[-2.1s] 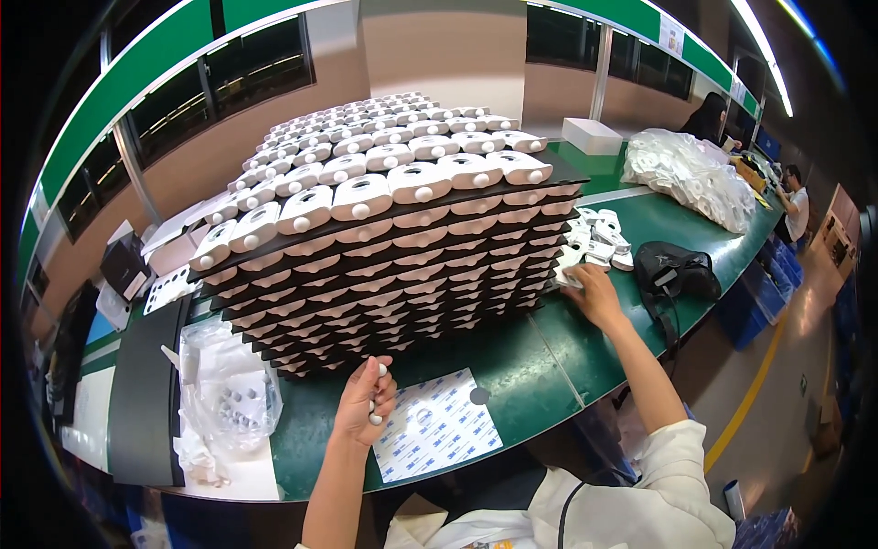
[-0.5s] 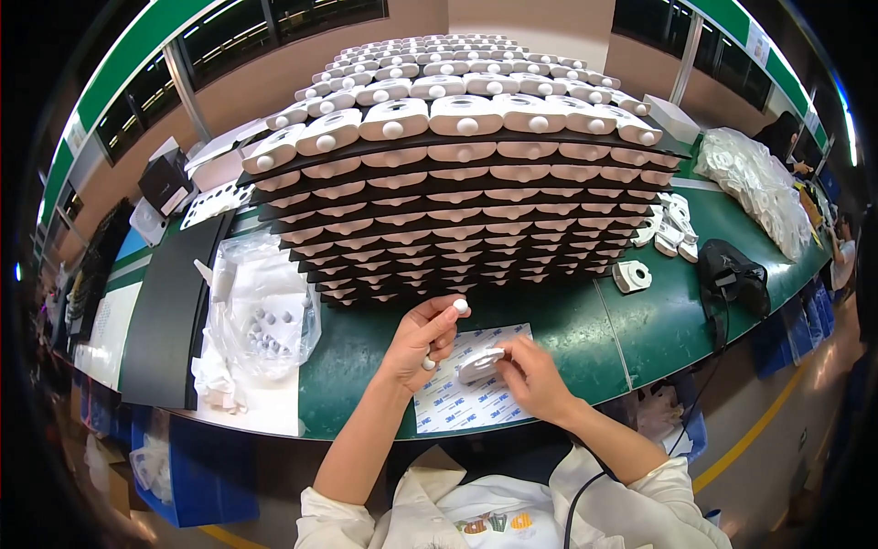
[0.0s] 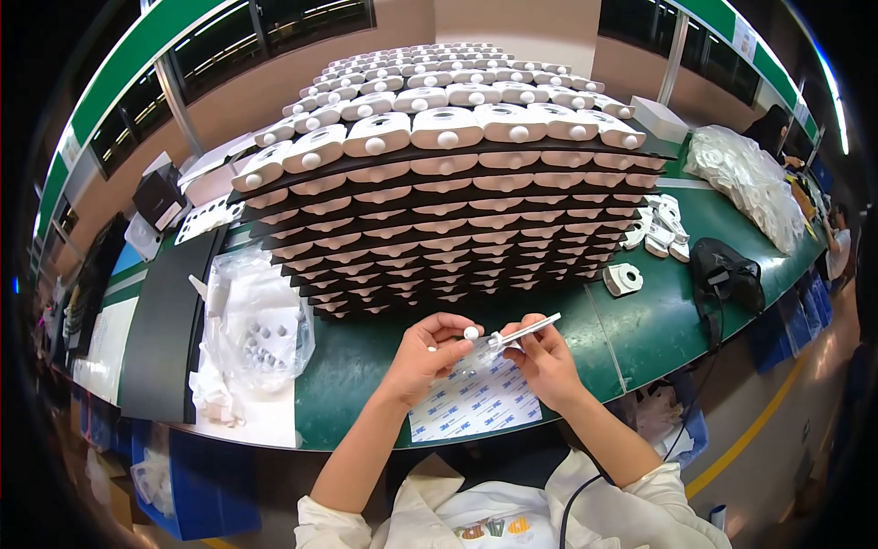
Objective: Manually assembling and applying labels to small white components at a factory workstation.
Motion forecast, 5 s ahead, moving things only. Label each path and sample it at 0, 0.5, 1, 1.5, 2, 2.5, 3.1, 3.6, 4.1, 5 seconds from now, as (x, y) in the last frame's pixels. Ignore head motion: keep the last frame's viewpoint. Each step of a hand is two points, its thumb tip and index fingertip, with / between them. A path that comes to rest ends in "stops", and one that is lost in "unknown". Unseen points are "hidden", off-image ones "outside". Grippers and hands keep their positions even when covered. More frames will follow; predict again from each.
white plastic housing: (519, 335) (520, 334) (494, 342) (684, 127) (644, 134) stops
black divider sheet: (167, 329) (167, 329) (167, 329) (167, 329) (167, 329) (153, 333) (154, 336) (125, 325) (79, 170) (145, 345)
handful of small white caps: (432, 350) hidden hidden hidden hidden hidden hidden (139, 421) (120, 403) hidden
small white dome cap: (471, 334) (482, 348) hidden hidden hidden hidden hidden hidden hidden hidden
left hand: (472, 343)/(473, 322) (483, 364)/(481, 341) (484, 384)/(459, 310) (356, 301)/(364, 298) (164, 340)/(158, 333) (168, 398)/(159, 411) (174, 398)/(180, 410) (108, 394)/(114, 401) (85, 381)/(94, 379) (149, 410)/(162, 415)
right hand: (528, 332)/(522, 330) (521, 335)/(516, 331) (511, 347)/(504, 333) (688, 128)/(680, 120) (648, 120)/(641, 127) (660, 108)/(639, 117) (691, 173)/(675, 166) (706, 192)/(692, 185) (717, 186)/(706, 180) (682, 128)/(665, 130)

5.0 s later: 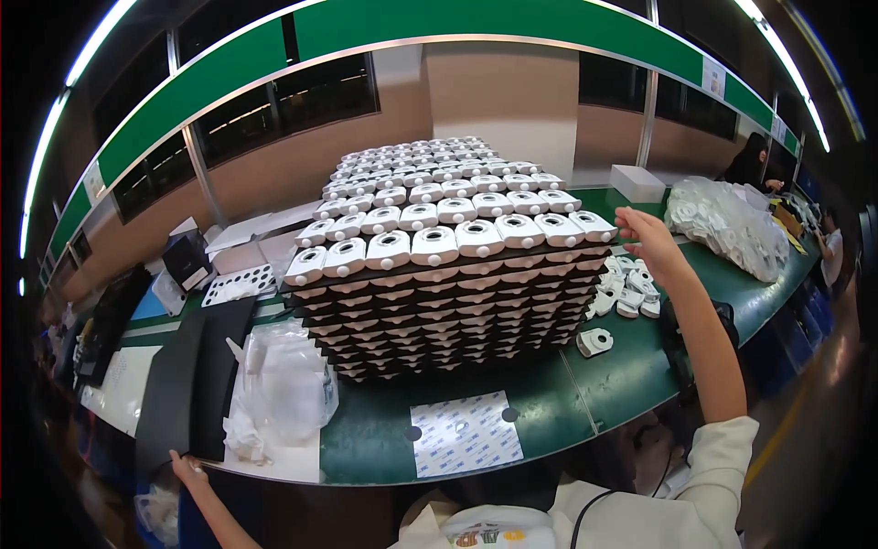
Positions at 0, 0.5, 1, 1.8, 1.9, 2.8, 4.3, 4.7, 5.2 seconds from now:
white plastic housing: (593, 225) (593, 225) (593, 225) (591, 226) (590, 230) (577, 239) hidden hidden hidden
black divider sheet: (173, 391) (185, 376) (190, 377) (190, 377) (190, 377) (190, 377) (179, 486) (150, 488) (81, 395)
black sheet loaded with white housings: (442, 215) (442, 215) (435, 232) (439, 217) (439, 214) (443, 209) (442, 222) stops
left hand: (169, 448)/(182, 454) (185, 419)/(187, 429) (283, 271)/(293, 288) (282, 276)/(288, 276) (282, 269)/(289, 270) (294, 257)/(301, 258) outside (161, 540)/(167, 543) unknown
right hand: (628, 211)/(617, 213) (597, 190)/(588, 215) (584, 191)/(567, 220) (593, 193)/(572, 214) (591, 193)/(570, 214) (590, 186)/(566, 212) (730, 467)/(720, 456) (705, 514)/(702, 505) (696, 522)/(692, 513)

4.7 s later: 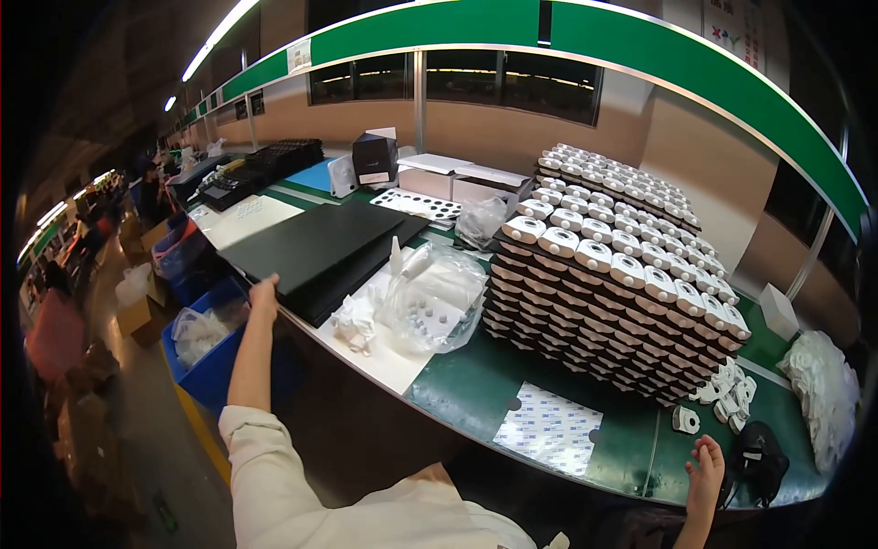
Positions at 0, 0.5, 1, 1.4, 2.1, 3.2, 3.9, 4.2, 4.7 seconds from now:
white plastic housing: (686, 420) (686, 420) (686, 420) (686, 420) (686, 420) (669, 446) (576, 416) (574, 418) (566, 420)
black divider sheet: (313, 243) (402, 127) (623, 233) (640, 253) (638, 251) (631, 247) stops
handful of small white caps: hidden hidden hidden hidden hidden (516, 383) (540, 390) (533, 393) (533, 394)
left hand: (289, 271)/(287, 279) (278, 189)/(294, 189) (492, 191)/(497, 203) (519, 204)/(512, 219) (511, 205)/(502, 221) (539, 375)/(547, 366) (571, 367)/(572, 372) (568, 365)/(571, 371) (568, 376)/(575, 371)
right hand: (711, 450)/(711, 442) (704, 440)/(703, 432) (786, 328)/(771, 313) (776, 328)/(768, 319) (765, 316)/(758, 312) (656, 458)/(671, 465) (581, 430)/(583, 424) stops

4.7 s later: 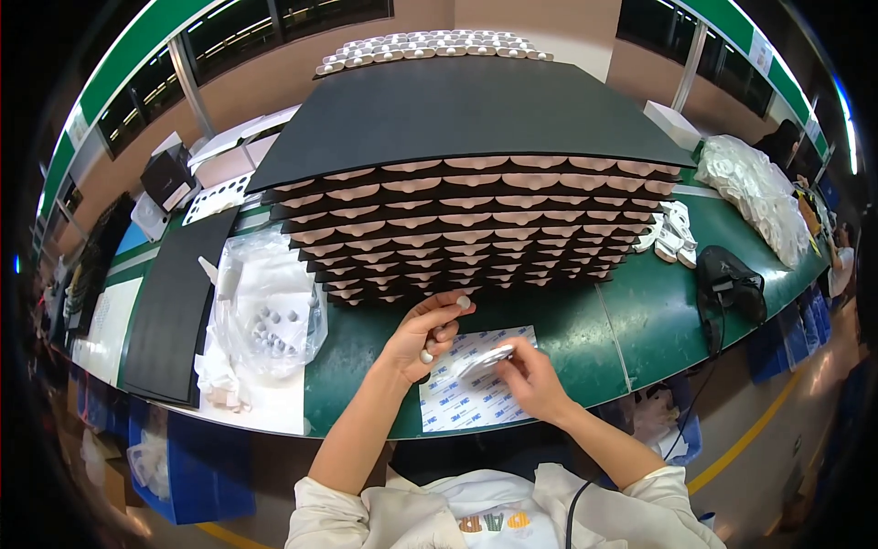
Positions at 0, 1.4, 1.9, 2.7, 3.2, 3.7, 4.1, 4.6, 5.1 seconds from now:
white plastic housing: (484, 362) (482, 340) (362, 348) (302, 367) (326, 112) stops
crumpled white tissue: (222, 384) (222, 384) (224, 401) (233, 418) (297, 414) (344, 359) (297, 456) (323, 373) (317, 393)
handful of small white caps: (427, 354) hidden (228, 423) (258, 440) (286, 453) (305, 429) (304, 430) (304, 432) (326, 439)
left hand: (455, 309)/(462, 298) (461, 381)/(429, 335) (236, 399)/(232, 399) (232, 409)/(223, 410) (247, 408)/(258, 401) (235, 402)/(285, 384) (245, 417)/(310, 359) (271, 394)/(273, 367) (299, 400)/(287, 366)
right hand: (502, 361)/(500, 351) (496, 330)/(484, 315) (373, 337)/(372, 325) (321, 360)/(293, 310) (273, 271)/(250, 231) (338, 331)/(321, 315) (287, 439)/(289, 426) (323, 367)/(311, 348) (323, 391)/(306, 371)

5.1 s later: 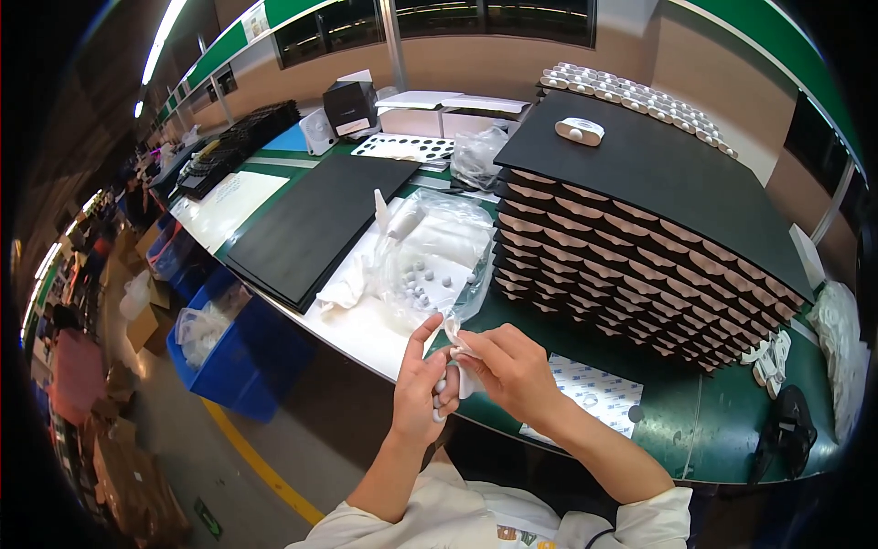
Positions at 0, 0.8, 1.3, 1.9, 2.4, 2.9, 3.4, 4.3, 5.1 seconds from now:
crumpled white tissue: (462, 357) (496, 363) (470, 367) (455, 366) (469, 349) (431, 399) (444, 359) (358, 343) (358, 343)
handful of small white caps: (439, 399) (426, 402) (430, 408) (435, 397) (428, 384) (440, 429) (436, 441) (453, 402) (467, 385)
left hand: (439, 356)/(436, 322) (411, 347)/(415, 321) (425, 360)/(424, 326) (424, 355)/(424, 321) (366, 328)/(444, 322) (374, 351)/(483, 360) (370, 374)/(494, 411) (471, 379)/(462, 361) (495, 382)/(465, 374)
right hand: (466, 358)/(464, 334) (491, 340)/(496, 339) (473, 349)/(469, 339) (465, 355)/(461, 340) (480, 322)/(481, 316) (422, 391)/(426, 378) (436, 355)/(435, 351) (506, 376)/(505, 346) (509, 385)/(524, 368)

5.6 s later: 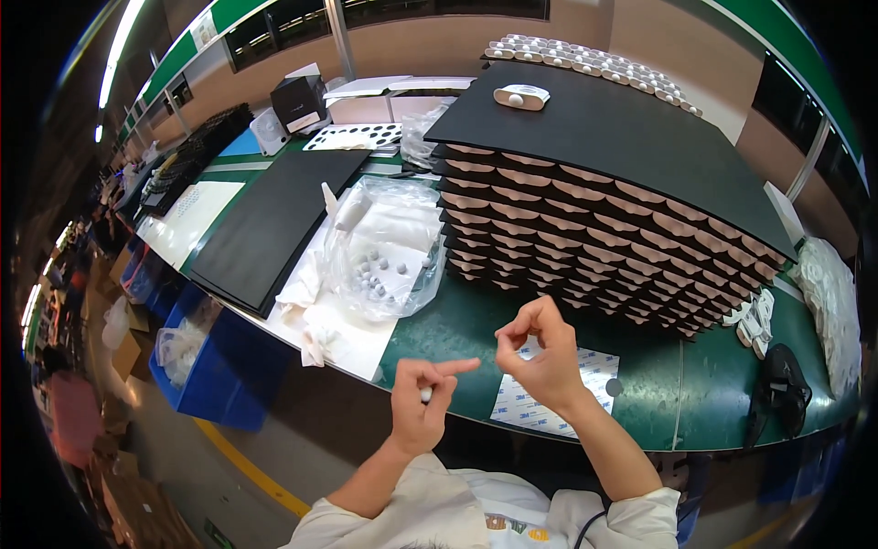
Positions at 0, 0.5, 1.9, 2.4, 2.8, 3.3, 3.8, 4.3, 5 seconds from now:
white plastic housing: hidden hidden hidden hidden hidden hidden hidden (714, 328) (697, 387)
crumpled white tissue: (317, 340) (317, 340) (317, 340) (317, 340) (317, 340) (317, 340) (309, 276) (347, 294) (347, 294)
handful of small white caps: (425, 394) hidden hidden hidden hidden hidden hidden (466, 354) (540, 368)
left hand: (450, 372)/(430, 374) (440, 395)/(435, 401) (438, 394)/(430, 401) (439, 394)/(431, 401) (442, 399)/(432, 406) (383, 388)/(397, 378) (297, 286)/(299, 295) (492, 311)/(494, 320) (589, 327)/(601, 324)
right hand: (501, 338)/(520, 332) (496, 350)/(494, 322) (495, 358)/(495, 325) (491, 363)/(495, 328) (478, 382)/(491, 337) (533, 389)/(528, 327) (679, 371)/(674, 360) (709, 341)/(712, 330) (687, 394)/(700, 389)

